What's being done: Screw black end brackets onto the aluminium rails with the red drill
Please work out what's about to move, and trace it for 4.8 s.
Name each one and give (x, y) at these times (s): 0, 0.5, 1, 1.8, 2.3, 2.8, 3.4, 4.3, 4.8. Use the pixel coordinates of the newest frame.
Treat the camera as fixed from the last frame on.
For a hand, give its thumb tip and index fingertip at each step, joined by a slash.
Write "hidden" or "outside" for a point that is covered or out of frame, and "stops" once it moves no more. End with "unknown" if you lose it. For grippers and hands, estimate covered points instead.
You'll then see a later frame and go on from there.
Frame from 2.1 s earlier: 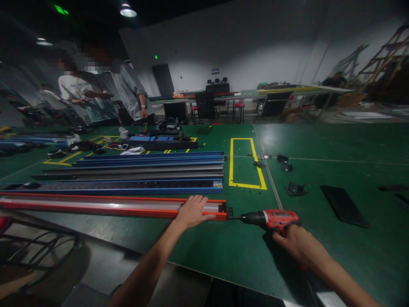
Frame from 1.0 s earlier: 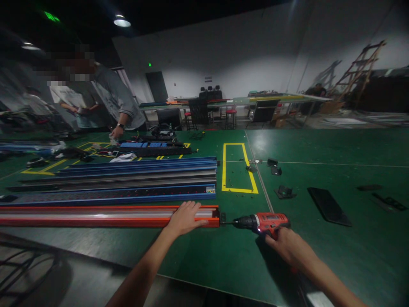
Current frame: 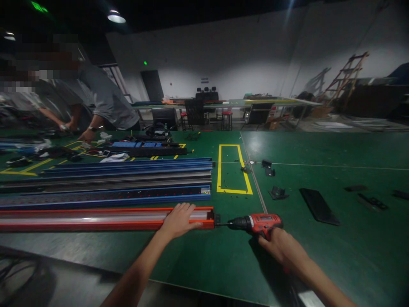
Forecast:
left hand: (202, 223)/(196, 208) (202, 223)/(195, 207) (202, 223)/(195, 209) (202, 223)/(195, 208) (202, 224)/(195, 208) (203, 224)/(195, 209) (202, 224)/(195, 209) (214, 265)/(219, 235) unknown

